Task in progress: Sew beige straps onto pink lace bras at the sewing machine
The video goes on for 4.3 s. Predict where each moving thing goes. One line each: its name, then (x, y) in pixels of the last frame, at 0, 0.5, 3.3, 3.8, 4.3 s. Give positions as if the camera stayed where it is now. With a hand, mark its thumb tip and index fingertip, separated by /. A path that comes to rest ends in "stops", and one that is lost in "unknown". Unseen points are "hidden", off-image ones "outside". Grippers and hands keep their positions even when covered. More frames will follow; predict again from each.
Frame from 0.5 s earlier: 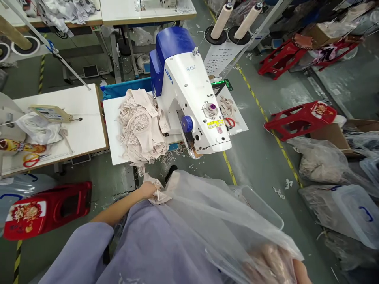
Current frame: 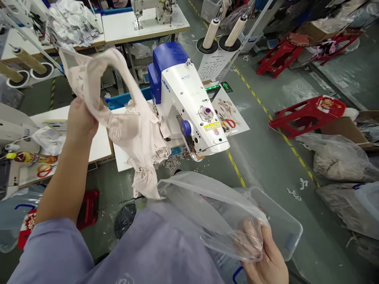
translucent plastic bag: (210, 213) (210, 216) hidden (199, 195) (199, 184)
bunch of pale pink lace bras: (118, 122) (145, 136) (143, 131) stops
left hand: (101, 97)/(107, 105) (144, 160)/(141, 162) unknown

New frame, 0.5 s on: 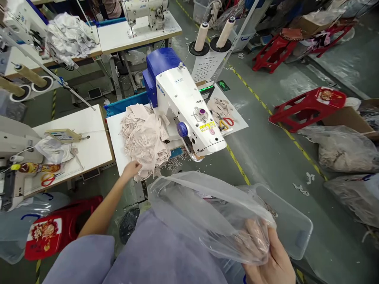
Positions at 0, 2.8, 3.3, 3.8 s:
translucent plastic bag: (210, 216) hidden (199, 195) (200, 184)

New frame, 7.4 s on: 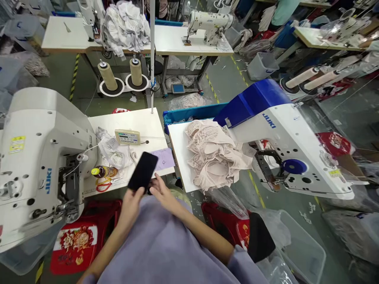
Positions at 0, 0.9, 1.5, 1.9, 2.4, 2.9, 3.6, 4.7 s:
black smartphone: (143, 173) (170, 183) (168, 181) (165, 182) stops
left hand: (152, 187)/(152, 184) (160, 173)/(170, 170) (156, 171)/(166, 169) (154, 172)/(163, 171) (153, 171)/(161, 170) (158, 188)/(161, 174) (158, 187)/(161, 174) (157, 190)/(161, 173)
right hand: (152, 187)/(155, 173) (177, 186)/(178, 175) (173, 189)/(176, 174) (168, 201)/(173, 174) stops

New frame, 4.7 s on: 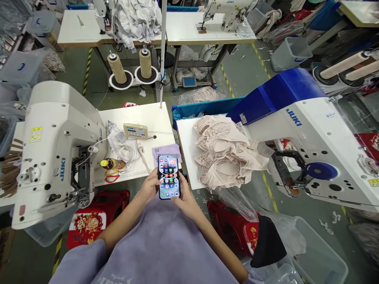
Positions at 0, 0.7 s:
left hand: (162, 184)/(166, 168) (158, 168)/(167, 167)

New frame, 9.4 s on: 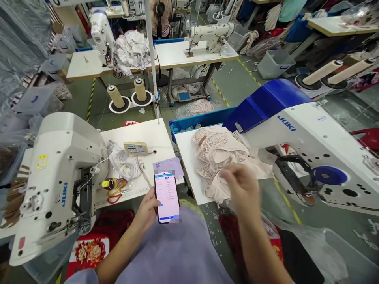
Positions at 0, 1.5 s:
right hand: (209, 170)/(209, 172) (177, 185)/(170, 173)

